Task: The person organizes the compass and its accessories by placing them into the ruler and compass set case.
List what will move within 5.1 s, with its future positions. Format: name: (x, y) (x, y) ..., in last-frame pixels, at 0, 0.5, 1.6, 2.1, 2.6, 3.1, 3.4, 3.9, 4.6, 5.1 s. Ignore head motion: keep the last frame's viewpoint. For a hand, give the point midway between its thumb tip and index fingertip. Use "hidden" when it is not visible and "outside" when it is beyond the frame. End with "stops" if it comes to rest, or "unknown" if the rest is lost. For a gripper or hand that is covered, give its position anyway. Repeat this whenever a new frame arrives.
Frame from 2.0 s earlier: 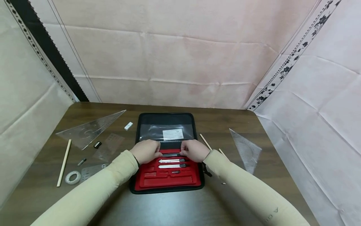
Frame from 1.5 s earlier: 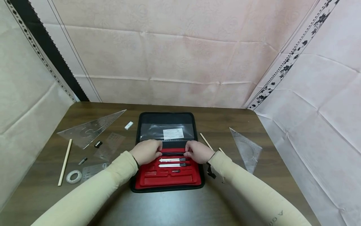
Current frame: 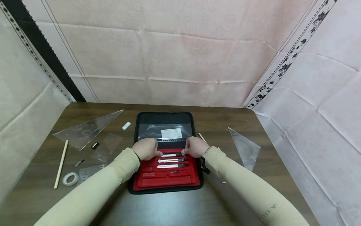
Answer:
plain wooden pencil: (204, 140) (204, 140) (208, 149) (199, 149) (173, 172) (169, 180) (169, 181) (165, 183) stops
left hand: (157, 155) (155, 156) (144, 159) (144, 160) (148, 169) (148, 180) (146, 180) (140, 178) stops
right hand: (184, 151) (181, 152) (211, 152) (202, 153) (179, 175) (175, 181) (177, 182) (173, 183) (177, 185) (178, 185)

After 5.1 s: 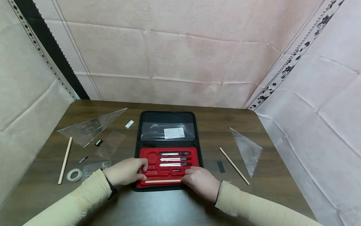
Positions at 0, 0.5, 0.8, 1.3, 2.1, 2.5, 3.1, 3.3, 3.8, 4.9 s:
plain wooden pencil: (235, 166) (235, 166) (235, 166) (235, 166) (235, 166) (235, 166) (233, 165) (233, 164) (230, 161) (167, 177)
right hand: (181, 183) (190, 183) (190, 184) (184, 185) (204, 165) (222, 159) (234, 166) (234, 166) (230, 162) (169, 179)

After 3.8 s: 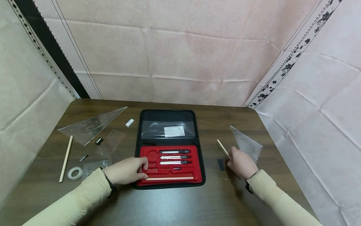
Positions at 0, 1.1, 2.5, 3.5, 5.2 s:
plain wooden pencil: (230, 158) (167, 174) stops
right hand: (230, 160) (169, 177) (192, 175) (187, 171) (195, 152)

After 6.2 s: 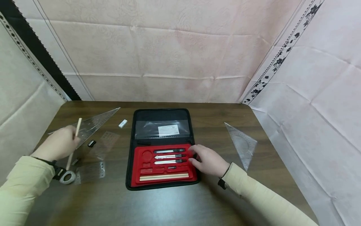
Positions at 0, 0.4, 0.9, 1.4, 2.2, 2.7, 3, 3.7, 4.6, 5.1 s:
plain wooden pencil: (74, 144) (114, 133) (151, 150) (159, 158) (165, 170) (164, 172) (164, 172) (164, 174) stops
left hand: (77, 139) (115, 133) (147, 149) (148, 159) (136, 167) (136, 168) (136, 168) (136, 169) (138, 170) (139, 170)
right hand: (188, 157) (182, 159) (172, 165) (177, 167) (182, 170) (180, 173) (181, 171) (183, 170) (181, 170) (180, 170)

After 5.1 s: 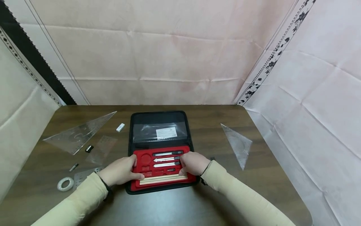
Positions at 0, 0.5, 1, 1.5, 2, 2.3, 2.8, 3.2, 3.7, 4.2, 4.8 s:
small white eraser: (120, 127) (120, 127) (120, 127) (120, 127) (122, 127) (121, 127) (124, 133) (137, 151) (145, 169) (147, 172) (147, 173)
left hand: (139, 173) (140, 171) (140, 171) (139, 168) (119, 127) (118, 129) (121, 134) (135, 152) (143, 171) (145, 174) (145, 175)
right hand: (180, 172) (180, 172) (180, 172) (180, 170) (182, 151) stops

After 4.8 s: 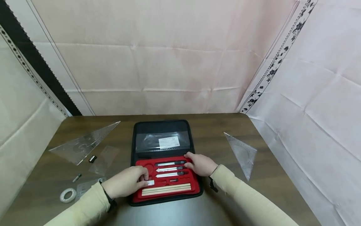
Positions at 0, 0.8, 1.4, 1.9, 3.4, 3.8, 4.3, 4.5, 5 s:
small black pencil sharpener: (92, 159) (92, 159) (92, 159) (92, 159) (94, 158) (101, 155) (145, 174) (147, 176) (149, 178)
left hand: (147, 184) (146, 185) (148, 183) (146, 183) (94, 159) (102, 158) (147, 176) (150, 179) (150, 182)

